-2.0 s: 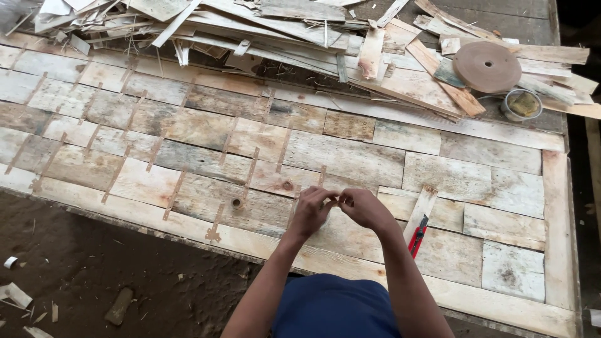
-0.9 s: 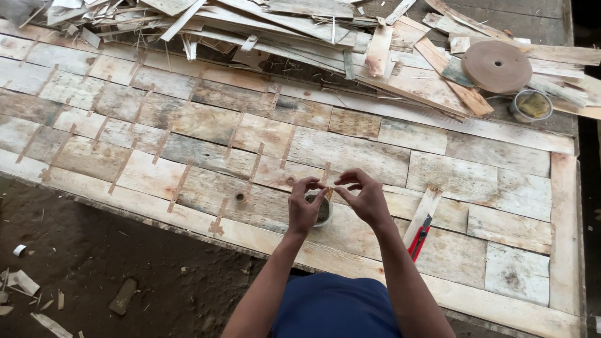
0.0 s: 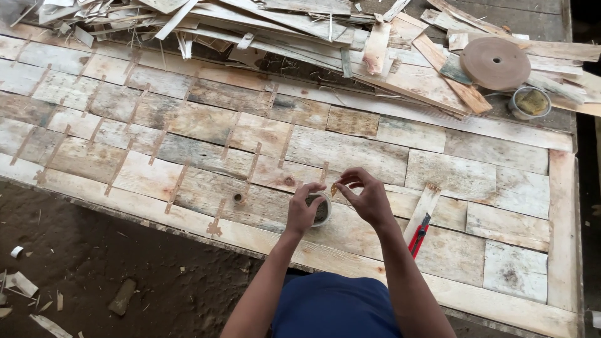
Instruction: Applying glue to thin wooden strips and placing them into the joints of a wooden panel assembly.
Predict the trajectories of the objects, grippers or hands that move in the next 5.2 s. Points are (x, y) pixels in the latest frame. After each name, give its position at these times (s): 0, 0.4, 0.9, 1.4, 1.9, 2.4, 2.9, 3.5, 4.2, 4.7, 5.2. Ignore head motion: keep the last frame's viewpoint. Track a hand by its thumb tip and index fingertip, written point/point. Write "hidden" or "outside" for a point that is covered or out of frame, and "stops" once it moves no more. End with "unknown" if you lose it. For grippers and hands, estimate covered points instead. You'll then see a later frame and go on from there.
brown perforated tape strip: (333, 190) (331, 192) (331, 194) (329, 196) (326, 199) (327, 197) (329, 195) (329, 180) (326, 143) (326, 126) (326, 122)
left hand: (326, 197)/(322, 186) (329, 206)/(327, 194) (328, 203)/(327, 193) (324, 202)/(325, 190) (317, 201)/(324, 194) (318, 206)/(320, 194) (321, 208)/(319, 195) (319, 198)/(316, 186) (321, 168)/(315, 160) (322, 152)/(317, 147) (322, 142)/(316, 138)
right hand: (336, 187)/(340, 178) (335, 189)/(339, 180) (336, 189)/(339, 181) (335, 189)/(338, 181) (334, 189)/(337, 182) (337, 187)/(340, 179) (339, 186)/(343, 178) (338, 163)/(342, 154) (332, 119)/(335, 111) (329, 107)/(332, 96) (329, 102)/(331, 94)

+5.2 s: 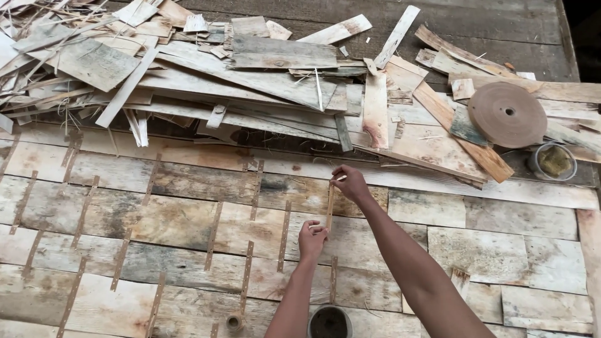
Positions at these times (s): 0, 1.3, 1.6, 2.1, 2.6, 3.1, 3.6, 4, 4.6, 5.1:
left hand: (328, 231)/(320, 224) (326, 224)/(315, 222) (325, 222)/(316, 221) (326, 222)/(315, 221) (327, 223)/(317, 221) (327, 223)/(317, 221) (328, 223)/(318, 222) (328, 223)/(317, 222) (326, 225)/(317, 223) (316, 233)/(319, 215)
right hand: (331, 183)/(332, 173) (327, 178)/(330, 169) (327, 176)/(331, 169) (328, 176)/(332, 168) (329, 173)/(335, 170) (329, 177)/(337, 186) (329, 180)/(339, 190) (330, 186)/(338, 196) (327, 198)/(338, 206) (328, 197)/(339, 207)

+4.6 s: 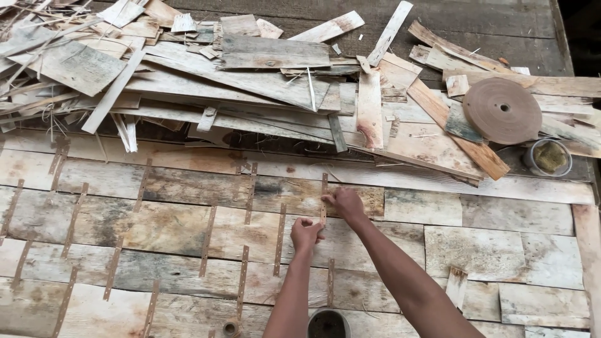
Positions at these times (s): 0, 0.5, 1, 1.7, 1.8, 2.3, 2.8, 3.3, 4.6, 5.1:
left hand: (322, 225)/(313, 224) (312, 234)/(315, 215) (310, 232)/(315, 213) (312, 236)/(321, 214) (312, 238)/(323, 215) (318, 237)/(323, 219) (318, 237)/(323, 215) (320, 238)/(324, 217) (321, 238)/(326, 223) (323, 242)/(322, 218)
right hand: (322, 198)/(334, 206) (324, 197)/(335, 207) (323, 204)/(333, 214) (323, 221)/(334, 227) (325, 221)/(332, 226) (320, 215)/(318, 199) (313, 198)/(320, 179) (316, 194)/(320, 179) (322, 188)/(320, 177) (330, 195)/(321, 181)

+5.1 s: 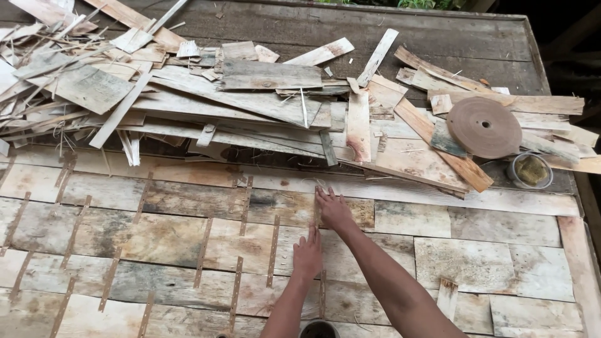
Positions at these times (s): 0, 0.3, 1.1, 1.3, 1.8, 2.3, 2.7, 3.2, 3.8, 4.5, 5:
left hand: (317, 254)/(316, 230) (314, 254)/(317, 229) (299, 287)/(306, 275) (295, 309)/(299, 303) outside outside outside (220, 336)/(224, 327) (232, 335)/(233, 321) outside/(232, 322) outside/(229, 325)
right hand: (324, 208)/(316, 194) (326, 215)/(316, 199) (346, 279)/(346, 272) (347, 303)/(347, 305) (348, 336)/outside (351, 322)/(345, 331) (357, 308)/(354, 316) (351, 319)/(347, 328) (364, 315)/(349, 330) (359, 311)/(351, 326) (347, 327)/(352, 320)

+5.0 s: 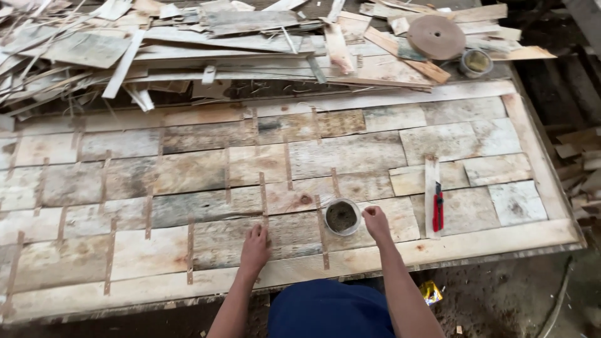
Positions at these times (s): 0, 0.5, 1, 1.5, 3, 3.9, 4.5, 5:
small brown tape roll: hidden (276, 233) (320, 209) (354, 207) (382, 215) (386, 210) (384, 214) (382, 216)
brown perforated tape strip: hidden hidden hidden hidden (386, 202) (387, 203) (395, 191) (396, 190)
left hand: (267, 245)/(266, 231) (281, 236)/(278, 226) (326, 212)/(321, 199) (358, 211)/(351, 198) (380, 210)/(385, 219) (383, 206)/(389, 215) (382, 209)/(386, 217) (380, 211)/(384, 219)
right hand: (362, 213)/(365, 210) (359, 221)/(358, 217) (378, 201)/(378, 199) (363, 208)/(358, 196) (390, 196)/(388, 189) (383, 194)/(382, 208) (393, 186)/(384, 191) (396, 184)/(387, 188)

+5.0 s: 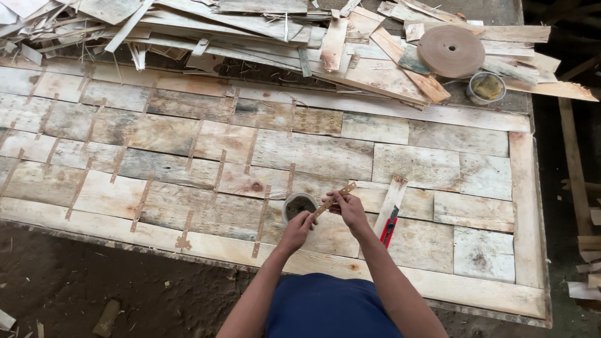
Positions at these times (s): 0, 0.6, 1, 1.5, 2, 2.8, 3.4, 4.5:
small brown tape roll: (310, 219) hidden hidden hidden hidden hidden hidden (259, 216)
brown perforated tape strip: (335, 198) (324, 207) (323, 206) (321, 207) (317, 207) (320, 208) (319, 203) (337, 201)
left hand: (314, 214)/(316, 224) (312, 214)/(315, 224) (310, 215)/(314, 220) (311, 216)/(313, 213) (307, 218)/(311, 212) (308, 219)/(312, 220) (307, 216)/(312, 216) (262, 221)/(262, 213)
right hand: (335, 191)/(326, 194) (309, 216)/(311, 213) (312, 214)/(312, 211) (310, 218)/(312, 215) (308, 220)/(309, 212) (309, 217)/(311, 209) (309, 215)/(313, 208) (327, 208)/(332, 203)

